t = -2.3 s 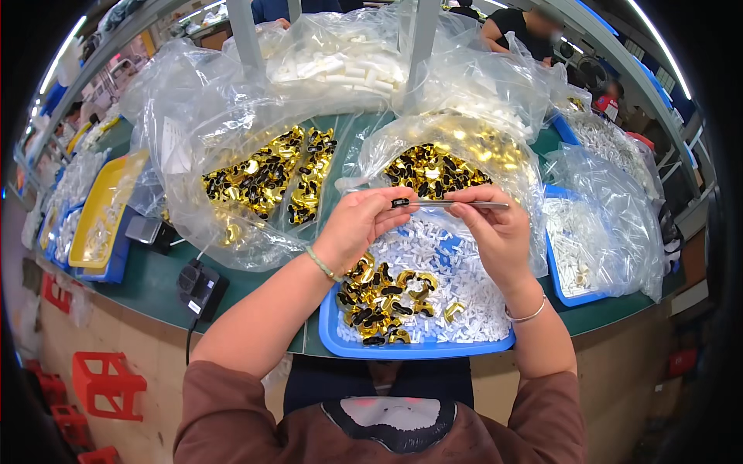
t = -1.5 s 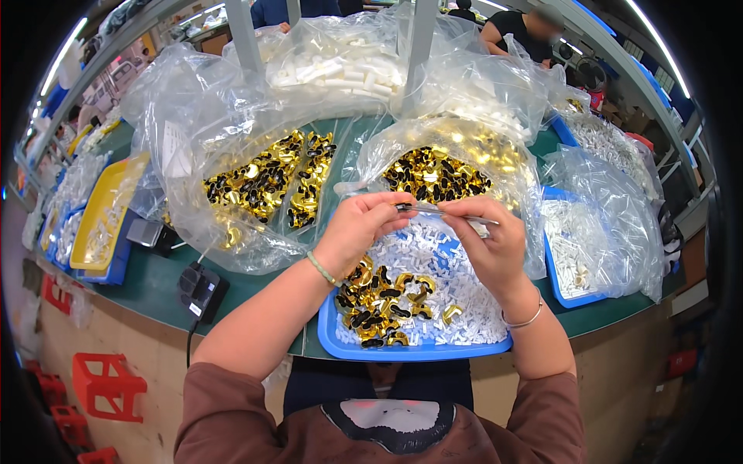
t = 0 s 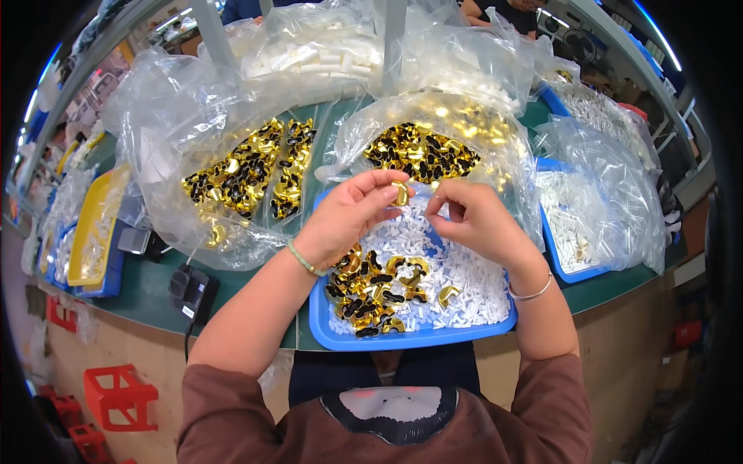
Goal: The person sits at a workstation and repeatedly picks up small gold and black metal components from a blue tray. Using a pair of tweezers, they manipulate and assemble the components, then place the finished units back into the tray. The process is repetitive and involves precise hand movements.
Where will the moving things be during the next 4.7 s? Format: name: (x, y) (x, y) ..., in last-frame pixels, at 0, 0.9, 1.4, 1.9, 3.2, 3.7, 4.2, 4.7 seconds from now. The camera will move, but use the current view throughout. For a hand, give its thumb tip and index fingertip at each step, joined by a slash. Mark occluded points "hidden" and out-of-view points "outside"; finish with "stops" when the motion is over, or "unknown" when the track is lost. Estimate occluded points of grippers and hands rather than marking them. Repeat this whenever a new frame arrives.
metal tweezers: hidden (457, 196) (452, 204) (440, 214) (443, 226) (441, 224) (449, 212) (457, 205)
curved gold and black component: hidden hidden hidden hidden hidden (361, 209) (395, 213) (400, 199)
left hand: (394, 189)/(405, 178) (407, 207)/(408, 189) (407, 212)/(405, 194) (406, 213)/(403, 196) (331, 150)/(355, 153) (368, 215)/(371, 201) (388, 216)/(386, 209) (406, 212)/(410, 195)
right hand: (434, 221)/(433, 212) (435, 200)/(433, 186) (433, 206)/(436, 190) (425, 212)/(428, 203) (432, 233)/(427, 221) (433, 231)/(427, 222) (434, 220)/(432, 212) (432, 208)/(425, 199)

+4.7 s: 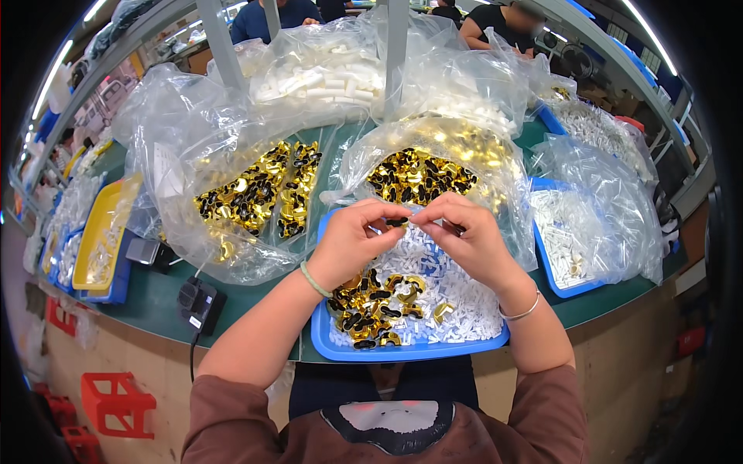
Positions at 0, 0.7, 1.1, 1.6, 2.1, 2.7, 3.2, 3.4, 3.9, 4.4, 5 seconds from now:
metal tweezers: (450, 226) (452, 226) (438, 232) (436, 230) (435, 231) (436, 235) (434, 236) (429, 244) (459, 220) (454, 200) (444, 215)
curved gold and black component: (397, 222) (411, 221) (412, 227) (410, 228) (410, 225) (408, 227) (408, 229) (403, 233) (395, 218) (393, 214) (396, 210)
left hand: (402, 233)/(407, 218) (405, 232)/(412, 204) (408, 238)/(415, 209) (410, 239)/(415, 210) (409, 238)/(415, 209) (402, 230)/(412, 212) (403, 230)/(414, 220) (397, 230)/(411, 221) (392, 218)/(402, 208) (394, 223)/(401, 206) (394, 221)/(398, 203)
right hand: (427, 230)/(420, 221) (425, 228)/(426, 215) (424, 233)/(424, 217) (420, 235)/(425, 219) (418, 235)/(428, 218) (416, 238)/(414, 222) (416, 243)/(412, 225) (413, 245)/(408, 229) (457, 195)/(441, 211) (449, 201)/(446, 200) (432, 218)/(432, 209)

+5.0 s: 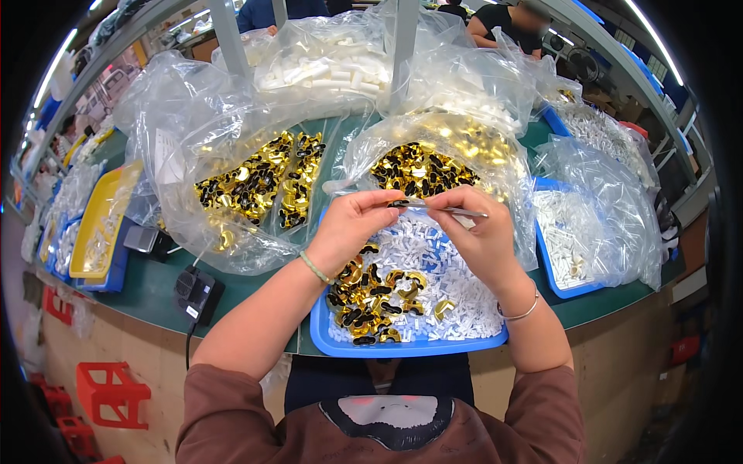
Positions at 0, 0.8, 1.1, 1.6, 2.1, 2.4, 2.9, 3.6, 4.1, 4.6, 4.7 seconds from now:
metal tweezers: (448, 210) (438, 236) (438, 236) (445, 230) (452, 220) (442, 202) (443, 204) (439, 205) (441, 229) (438, 235) (437, 227)
curved gold and black component: (398, 203) (403, 202) (398, 200) (397, 204) (402, 208) (408, 214) (410, 216) (401, 205) hidden hidden hidden
left hand: (396, 215)/(401, 196) (396, 205)/(403, 192) (394, 203)/(400, 190) (394, 204)/(400, 193) (399, 210)/(405, 199) (405, 220)/(405, 206) (407, 226)/(406, 208) (398, 212)/(395, 196) (343, 188)/(362, 183) (387, 241)/(393, 222) (394, 234)/(399, 214)
right hand: (436, 213)/(435, 204) (438, 249)/(441, 242) (437, 251)/(438, 241) (447, 246)/(451, 238) (436, 228)/(445, 227) (425, 215)/(428, 213) (428, 216)/(427, 216) (427, 216)/(420, 202) (429, 238)/(425, 228) stops

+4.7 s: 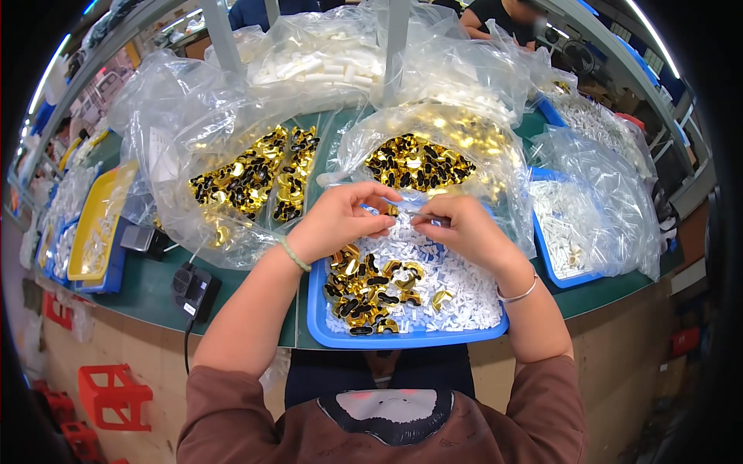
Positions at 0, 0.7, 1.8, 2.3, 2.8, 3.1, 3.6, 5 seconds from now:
metal tweezers: (434, 218) (423, 211) (422, 214) (424, 215) (426, 204) (424, 210) (432, 205) (443, 213)
curved gold and black component: (391, 210) (403, 214) (401, 217) (400, 216) (405, 213) (405, 218) (406, 217) (396, 204)
left hand: (390, 225)/(396, 205) (402, 224)/(414, 204) (404, 227)/(417, 214) (404, 227)/(416, 214) (398, 220)/(411, 209) (400, 218)/(411, 211) (398, 218)/(413, 211) (389, 201)/(404, 195)
right hand: (423, 232)/(420, 224) (421, 217)/(424, 212) (417, 220)/(421, 213) (414, 222)/(423, 214) (418, 213)/(423, 205) (419, 216)/(417, 207) (419, 209)/(412, 188) (418, 215)/(418, 203)

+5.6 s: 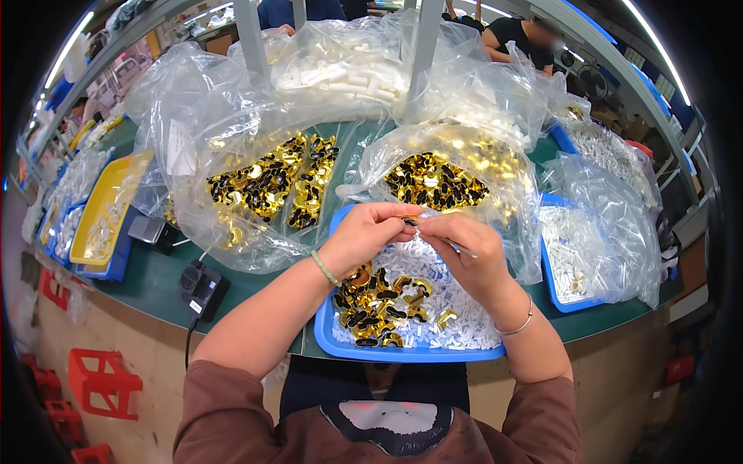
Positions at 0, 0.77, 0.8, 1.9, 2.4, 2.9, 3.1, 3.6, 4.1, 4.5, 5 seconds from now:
metal tweezers: (447, 240) (443, 252) (439, 255) hidden (444, 252) (450, 242) (434, 261) (432, 257) (462, 207) (457, 220) (456, 234)
left hand: (404, 221)/(420, 212) (401, 220)/(416, 214) (401, 222)/(415, 216) (413, 227)/(417, 213) (400, 202)/(411, 213) (404, 206)/(416, 206) (401, 203)/(414, 203) (402, 206)/(411, 201) (413, 221)/(420, 212) stops
right hand: (425, 238)/(426, 228) (421, 244)/(421, 237) (420, 245)/(419, 239) (460, 233)/(456, 230) (448, 268)/(452, 259) (454, 253)/(456, 245) (440, 275)/(440, 264) (438, 268)/(441, 260) (442, 222)/(443, 216) (437, 225)/(440, 221) (436, 230)/(442, 225)

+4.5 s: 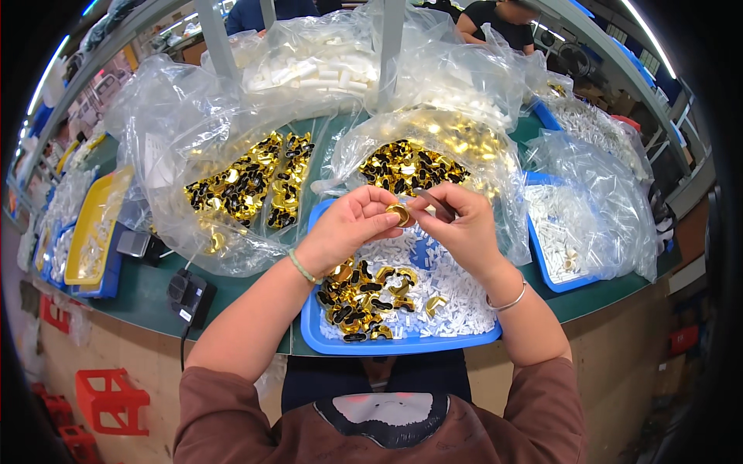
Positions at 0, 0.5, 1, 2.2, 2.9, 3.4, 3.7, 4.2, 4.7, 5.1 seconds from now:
metal tweezers: (437, 205) (436, 220) (435, 225) hidden hidden (430, 201) (426, 225) (420, 233) stops
curved gold and black component: (398, 215) (397, 212) (397, 214) (388, 203) (392, 204) (346, 183) (229, 151) hidden hidden hidden
curved gold and black component: hidden hidden hidden hidden hidden (330, 228) (330, 228) (330, 228) (356, 215) (380, 204)
left hand: (394, 216)/(395, 206) (393, 215)/(400, 199) (392, 215)/(401, 199) (381, 200)/(394, 186) (384, 201)/(401, 185) (319, 177)/(341, 164) (239, 141)/(260, 126) (342, 197)/(343, 196) (354, 248)/(358, 233) (381, 201)/(387, 194)
right hand: (417, 212)/(419, 209) (416, 217)/(420, 212) (418, 224)/(424, 218) (425, 225)/(409, 207) (419, 214)/(406, 193) (424, 215)/(413, 189) (422, 230)/(415, 217) (420, 240)/(412, 227) (422, 241)/(416, 228) (413, 243)/(412, 232)

